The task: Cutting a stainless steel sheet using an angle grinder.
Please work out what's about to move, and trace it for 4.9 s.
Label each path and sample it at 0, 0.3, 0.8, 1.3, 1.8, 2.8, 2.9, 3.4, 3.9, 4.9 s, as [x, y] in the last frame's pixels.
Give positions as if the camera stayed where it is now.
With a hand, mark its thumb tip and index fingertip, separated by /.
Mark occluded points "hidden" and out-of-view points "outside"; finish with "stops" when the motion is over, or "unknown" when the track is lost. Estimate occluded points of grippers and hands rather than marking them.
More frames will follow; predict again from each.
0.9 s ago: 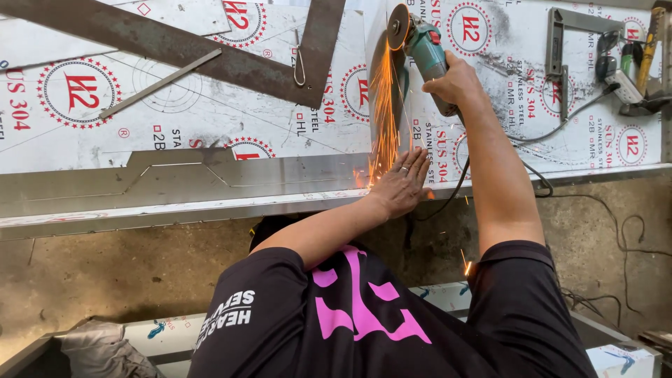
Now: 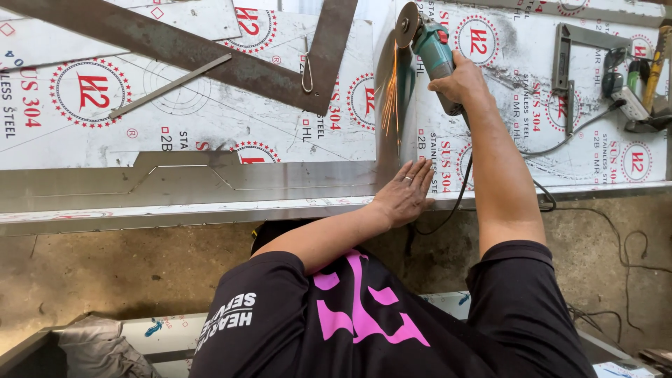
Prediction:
teal angle grinder: [434, 55] [434, 55] [436, 56] [435, 52] [436, 50] [436, 44] [443, 47] [495, 109] [508, 152] [450, 140]
left hand: [433, 199]/[429, 168] [432, 199]/[429, 167] [432, 198]/[430, 168] [433, 200]/[430, 169] [434, 200]/[431, 169] [435, 199]/[431, 168] [435, 200]/[431, 168] [438, 198]/[429, 177] [410, 158]/[400, 165] [456, 181]/[461, 148]
right hand: [431, 88]/[456, 51] [430, 87]/[452, 56] [431, 89]/[455, 55] [431, 85]/[456, 51] [432, 84]/[454, 51] [433, 79]/[455, 46] [437, 80]/[462, 42] [484, 139]/[499, 111] [497, 180]/[512, 152] [458, 178]/[473, 141]

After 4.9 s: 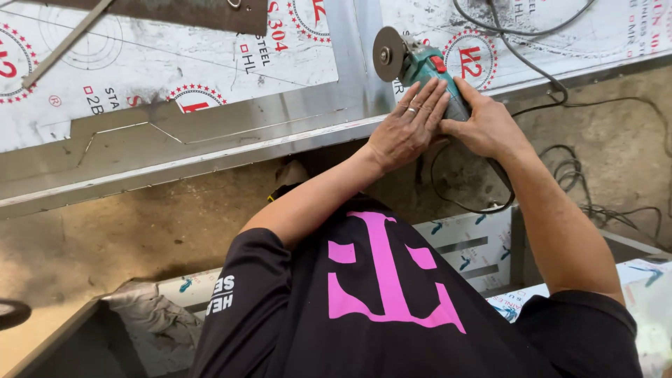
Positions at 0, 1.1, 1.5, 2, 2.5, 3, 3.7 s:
teal angle grinder: [430, 80] [419, 77] [420, 75] [422, 74] [423, 75] [437, 81] [355, 58]
left hand: [441, 129]/[443, 89] [434, 117]/[446, 84] [431, 116]/[445, 84] [435, 116]/[444, 84] [435, 115]/[443, 85] [439, 121]/[448, 89] [384, 60]/[369, 90]
right hand: [443, 126]/[460, 76] [435, 123]/[446, 77] [435, 122]/[447, 76] [436, 121]/[452, 74] [436, 120]/[452, 73] [443, 129]/[462, 84] [362, 118]/[393, 56]

